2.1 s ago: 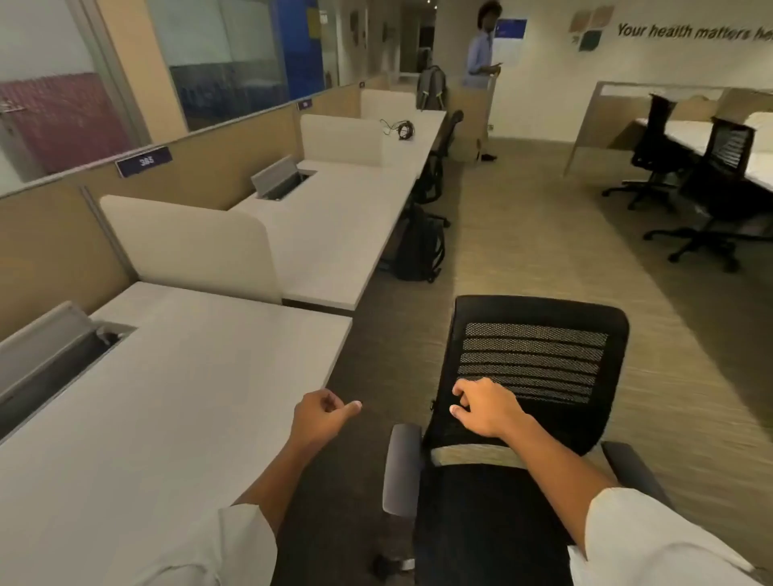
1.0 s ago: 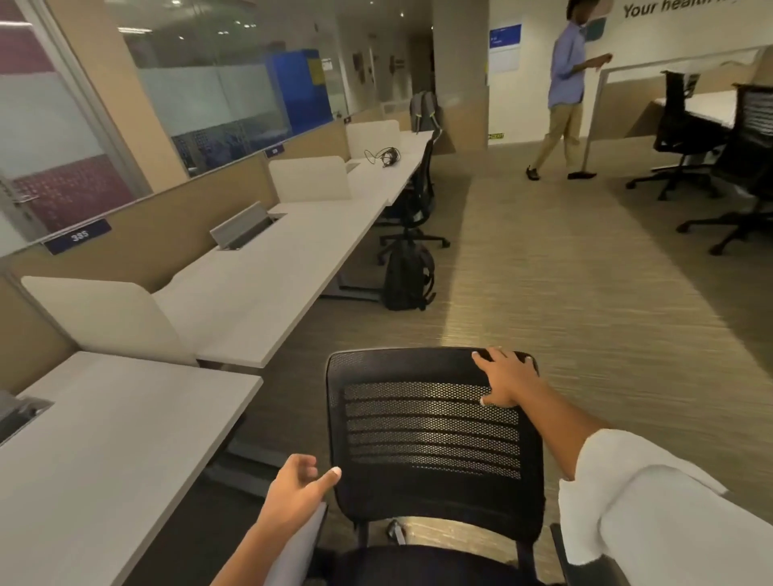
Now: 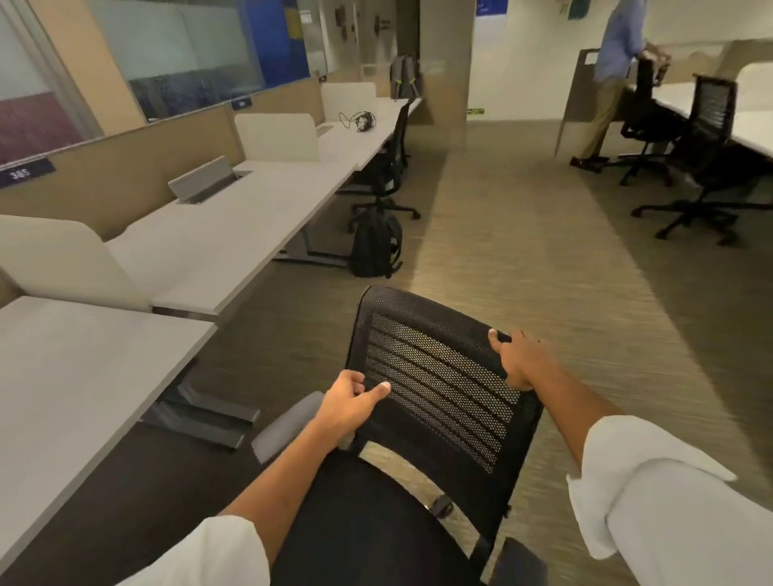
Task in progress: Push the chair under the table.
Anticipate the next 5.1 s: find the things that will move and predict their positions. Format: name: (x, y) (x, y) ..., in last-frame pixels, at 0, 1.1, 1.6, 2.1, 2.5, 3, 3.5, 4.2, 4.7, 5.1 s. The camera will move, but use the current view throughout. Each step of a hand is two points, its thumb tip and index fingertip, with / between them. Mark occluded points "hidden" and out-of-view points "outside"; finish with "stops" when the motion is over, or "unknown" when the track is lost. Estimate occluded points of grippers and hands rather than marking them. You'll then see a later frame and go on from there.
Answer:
black mesh-back office chair: (411, 477) (415, 498) (413, 520) (369, 547) (334, 572) outside outside outside outside outside
left hand: (387, 384)/(363, 381) (566, 405)/(488, 392) (605, 507)/(516, 448) (560, 585)/(479, 536) (479, 580)/outside outside outside outside outside (404, 459)/(377, 455)
right hand: (507, 378)/(492, 328) (513, 359)/(458, 351) (552, 428)/(505, 415) (534, 495)/(483, 461) (477, 528)/(425, 480) (377, 585)/(325, 526) outside outside (306, 585)/(245, 555) (415, 453)/(384, 436)

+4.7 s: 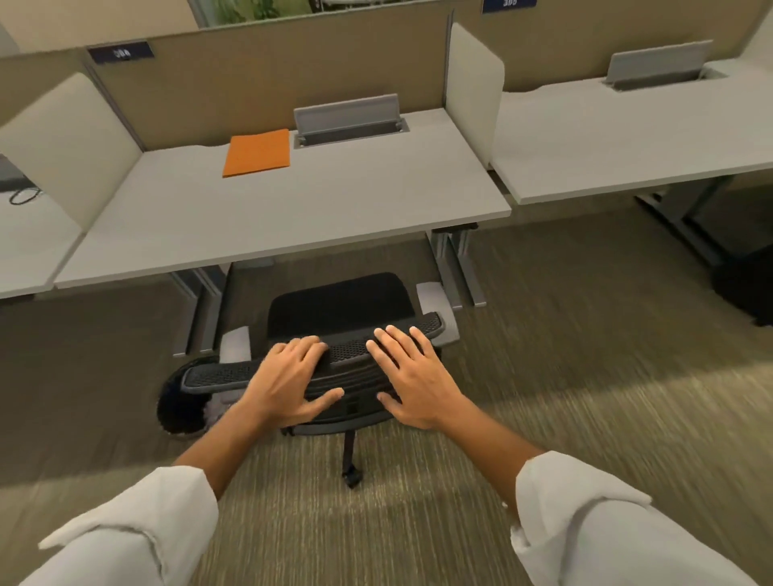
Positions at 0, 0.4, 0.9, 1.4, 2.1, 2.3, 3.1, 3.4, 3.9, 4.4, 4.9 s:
black mesh-back office chair: (338, 362) (368, 366) stops
small white paper scrap: (507, 499) (507, 499) (507, 499) (507, 499) (539, 515) (576, 489) (366, 334) (155, 356) (70, 356) (112, 360) (152, 369)
left hand: (341, 390)/(324, 350) (506, 436)/(495, 408) (488, 504)/(485, 485) (497, 500)/(513, 486) (543, 515)/(540, 514) (577, 490)/(576, 495) (362, 340)/(363, 338) (128, 366)/(141, 362) (51, 362)/(51, 361) (98, 363)/(99, 364) (145, 349)/(137, 370)
right hand: (377, 395)/(372, 342) (523, 450)/(520, 409) (543, 512)/(554, 499) (520, 518)/(529, 504) (539, 519)/(539, 510) (583, 497)/(584, 492) (362, 338)/(357, 343) (120, 341)/(141, 362) (68, 277)/(90, 315) (152, 281)/(165, 309) (247, 286)/(257, 310)

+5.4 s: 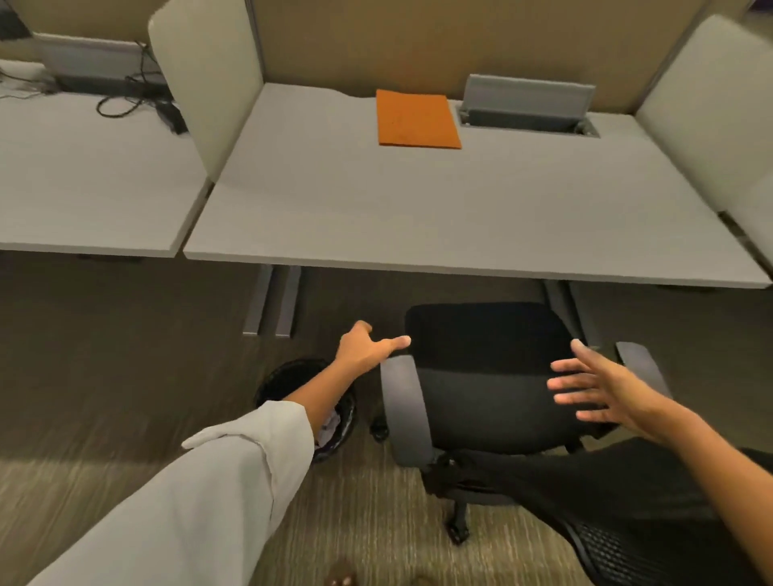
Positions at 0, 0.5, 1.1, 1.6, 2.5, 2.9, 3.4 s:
black mesh-back office chair: (531, 447) (518, 418) (527, 424) (536, 426) (518, 398) (499, 372) (483, 343)
left hand: (408, 336)/(370, 328) outside/(708, 504) outside/(713, 541) outside (732, 508)/(635, 486) (649, 412)/(567, 402) (560, 304)/(494, 303)
right hand: (573, 346)/(552, 370) outside/(759, 527) outside outside outside (720, 406)/(729, 417) (636, 303)/(642, 322)

